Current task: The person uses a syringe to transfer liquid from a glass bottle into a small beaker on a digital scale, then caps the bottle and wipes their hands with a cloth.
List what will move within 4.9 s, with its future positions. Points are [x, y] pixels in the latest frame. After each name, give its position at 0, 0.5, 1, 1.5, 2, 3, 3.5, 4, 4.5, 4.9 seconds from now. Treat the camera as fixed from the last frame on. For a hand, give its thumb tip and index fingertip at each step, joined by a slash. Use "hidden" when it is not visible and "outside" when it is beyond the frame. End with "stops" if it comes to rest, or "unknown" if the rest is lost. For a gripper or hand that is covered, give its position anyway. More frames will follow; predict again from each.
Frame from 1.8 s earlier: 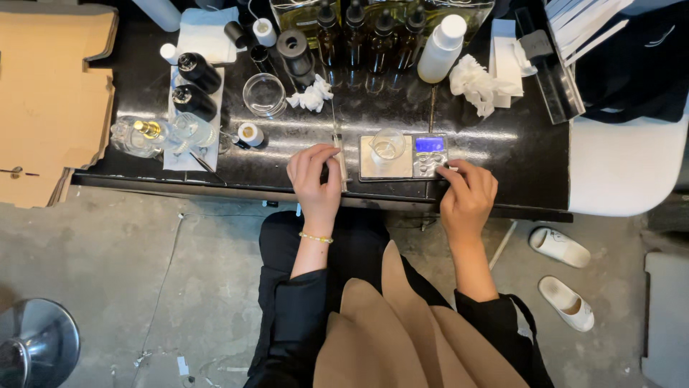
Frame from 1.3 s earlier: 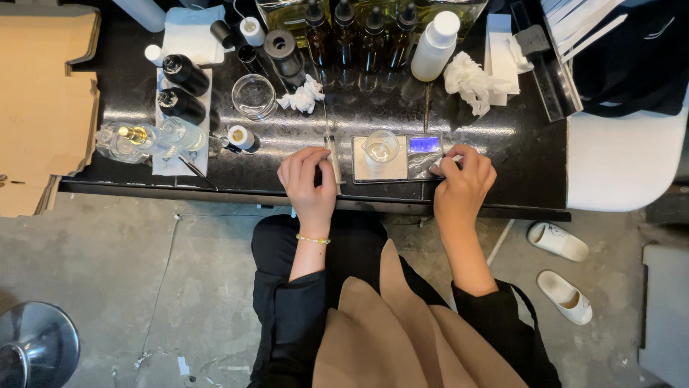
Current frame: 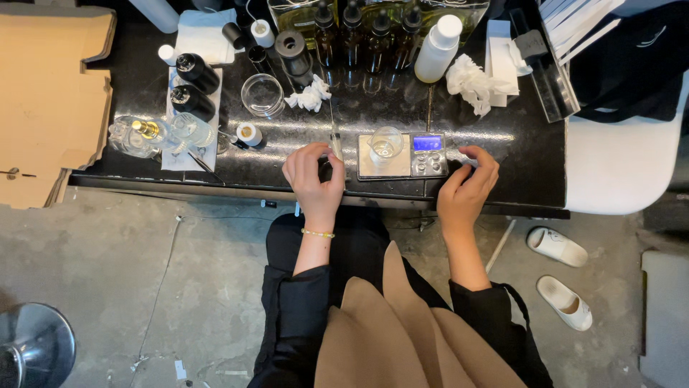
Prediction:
flat glass bottle of yellow liquid: [459, 12] [459, 12] [459, 12] [451, 3] [451, 6] outside [430, 113] [415, 249] [377, 278] [363, 256]
silver screw cap: outside outside outside outside outside outside [457, 94] [431, 252] [376, 280] [363, 252]
left hand: [329, 153]/[330, 153] [329, 153]/[330, 153] [330, 154]/[331, 150] [334, 155]/[335, 150] [333, 157]/[334, 153] [331, 158]/[332, 154] [391, 188]/[337, 106] [422, 276]/[407, 225] [394, 309]/[396, 260] [371, 287]/[361, 229]
right hand: [468, 164]/[467, 151] [459, 163]/[459, 154] [479, 53]/[489, 32] [453, 4]/outside [457, 26]/outside outside [427, 144]/[454, 79] [401, 282]/[430, 225] [397, 284]/[383, 277] [385, 301]/[376, 245]

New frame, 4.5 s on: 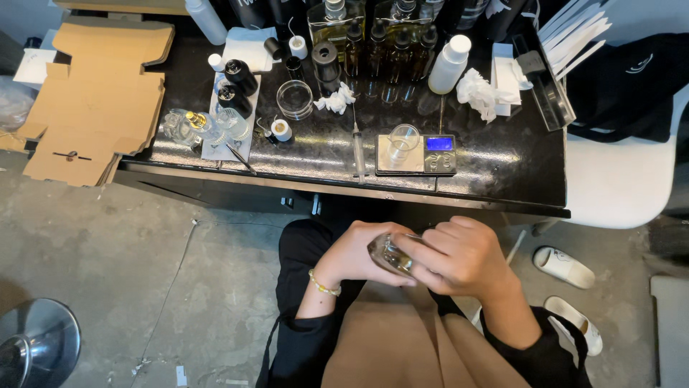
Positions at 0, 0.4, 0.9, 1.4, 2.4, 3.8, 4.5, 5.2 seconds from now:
flat glass bottle of yellow liquid: [394, 254] [383, 231] [391, 215] [375, 226] [336, 216] [296, 205] [380, 217] [391, 232]
silver screw cap: [396, 246] [385, 223] [407, 209] [397, 221] [347, 156] [312, 150] stops
clear plastic syringe with needle: [358, 152] [358, 152] [358, 152] [358, 152] [358, 152] [393, 167] [517, 301] [516, 322]
left hand: [409, 283]/[411, 240] [389, 261]/[381, 211] [397, 240]/[386, 196] [391, 254]/[383, 207] [349, 241]/[332, 201] [317, 219]/[287, 191] [387, 223]/[364, 196] [400, 243]/[377, 210]
right hand: [415, 248]/[402, 245] [406, 255]/[401, 205] [380, 239]/[404, 179] [403, 245]/[389, 233] [336, 170]/[343, 150] [387, 180]/[409, 157] [588, 352]/[551, 326] [592, 357]/[577, 314]

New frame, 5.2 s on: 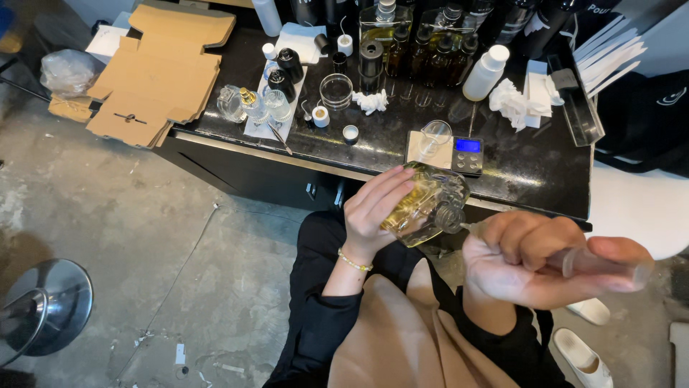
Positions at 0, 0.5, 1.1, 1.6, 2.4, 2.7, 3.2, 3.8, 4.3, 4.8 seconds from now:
flat glass bottle of yellow liquid: [424, 204] [417, 201] [389, 166] [387, 145] [387, 150] [385, 150] [402, 164] [432, 187] [430, 186] [410, 165]
clear plastic syringe with needle: [549, 255] [575, 267] [633, 166] [554, 107] [525, 118] [521, 117] [617, 192] [558, 245] [564, 250] [541, 169]
left hand: [430, 217]/[412, 183] [422, 209]/[404, 180] [401, 176]/[378, 148] [399, 154]/[376, 131] [398, 158]/[374, 136] [395, 158]/[374, 136] [411, 174]/[388, 146] [432, 189]/[419, 167] [427, 182]/[419, 166] [417, 177]/[394, 147]
right hand: [618, 290]/[609, 242] [653, 348]/[589, 273] outside/[671, 191] [616, 86]/[550, 116] [575, 86]/[542, 100] [559, 88]/[543, 90] [631, 224]/outside [622, 270]/[542, 260] [650, 293]/[552, 251] [655, 198]/[531, 189]

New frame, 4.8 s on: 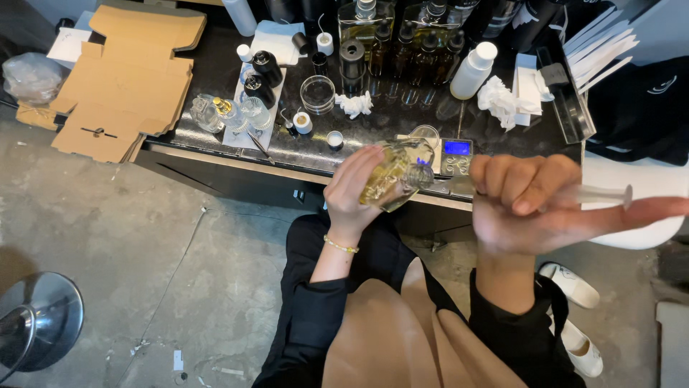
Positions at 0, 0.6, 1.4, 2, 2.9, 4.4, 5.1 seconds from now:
flat glass bottle of yellow liquid: [396, 175] [372, 146] [377, 151] [374, 152] [412, 190] [377, 141] [376, 146]
clear plastic syringe with needle: [533, 191] [556, 108] [512, 120] [579, 140] [512, 245] [583, 97] [503, 107]
left hand: [404, 186]/[379, 157] [383, 155]/[360, 134] [386, 159]/[363, 138] [384, 163]/[362, 138] [416, 202]/[397, 172] [387, 152]/[364, 129] [385, 154]/[362, 134]
right hand: [656, 234]/[523, 213] [640, 105]/[555, 123] [555, 91]/[522, 109] [644, 143]/[606, 137] [565, 268]/[537, 246] [680, 102]/[580, 120] [541, 78]/[494, 123]

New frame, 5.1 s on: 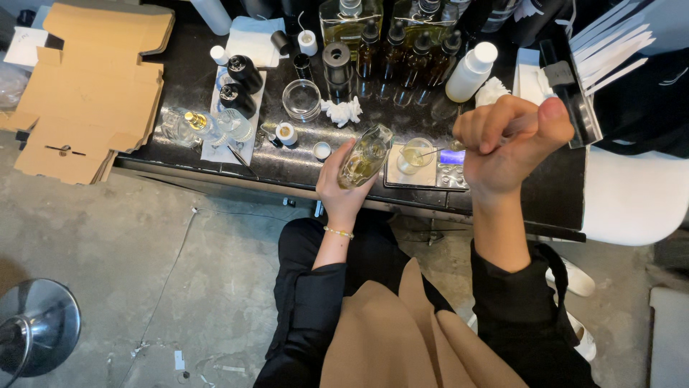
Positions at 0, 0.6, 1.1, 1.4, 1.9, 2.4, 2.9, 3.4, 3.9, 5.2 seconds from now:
flat glass bottle of yellow liquid: [365, 157] [366, 158] [360, 156] [384, 179] [419, 227] [412, 230] [379, 175] [364, 160] [364, 159] [430, 229]
clear plastic syringe with needle: [504, 131] [479, 134] [538, 135] [635, 281] [573, 363] [561, 361] [637, 230] [503, 126] [475, 127] [574, 344]
left hand: [375, 165]/[349, 145] [376, 160]/[351, 143] [375, 165]/[345, 144] [392, 186]/[366, 161] [407, 214]/[403, 207] [401, 219]/[393, 210] [387, 185]/[361, 158] [375, 165]/[349, 146] [375, 162]/[350, 146] [433, 239]/[411, 207]
right hand: [549, 103]/[493, 147] [506, 101]/[481, 104] [594, 141]/[543, 119] outside/[665, 294] outside/[592, 374] outside/[541, 360] outside/[674, 267] [554, 97]/[496, 133] [498, 93]/[470, 110] [638, 372]/[587, 334]

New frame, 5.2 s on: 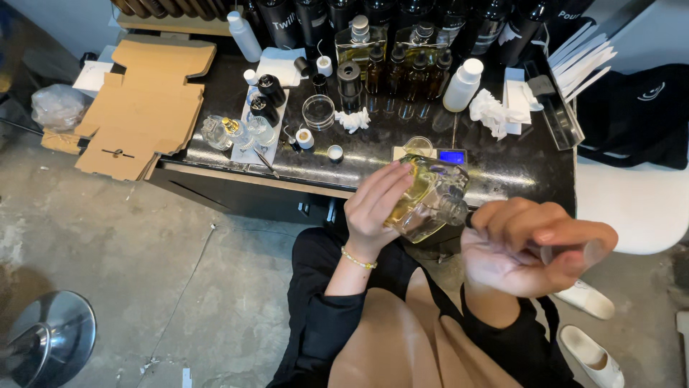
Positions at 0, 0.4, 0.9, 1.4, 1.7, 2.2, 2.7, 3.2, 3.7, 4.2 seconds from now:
flat glass bottle of yellow liquid: [427, 198] [420, 196] [401, 183] [369, 151] [373, 157] [374, 155] [367, 157] [403, 184] [415, 197] [405, 190]
clear plastic syringe with needle: [535, 245] [530, 247] [521, 200] [515, 107] [486, 117] [468, 118] [521, 115] [542, 215] [516, 245] [518, 231]
left hand: [430, 208]/[410, 179] [424, 207]/[402, 178] [412, 192]/[386, 166] [383, 161]/[355, 141] [383, 162]/[360, 143] [384, 161]/[362, 144] [379, 167]/[355, 145] [411, 191]/[388, 163] [414, 200]/[398, 178] [410, 200]/[388, 173]
right hand: [581, 254]/[545, 237] [591, 271]/[553, 241] [586, 242]/[523, 208] [577, 84]/[518, 118] [523, 90]/[481, 125] [484, 90]/[468, 99] [562, 115]/[530, 109] [585, 226]/[556, 211] [564, 262]/[534, 239] [588, 261]/[529, 223]

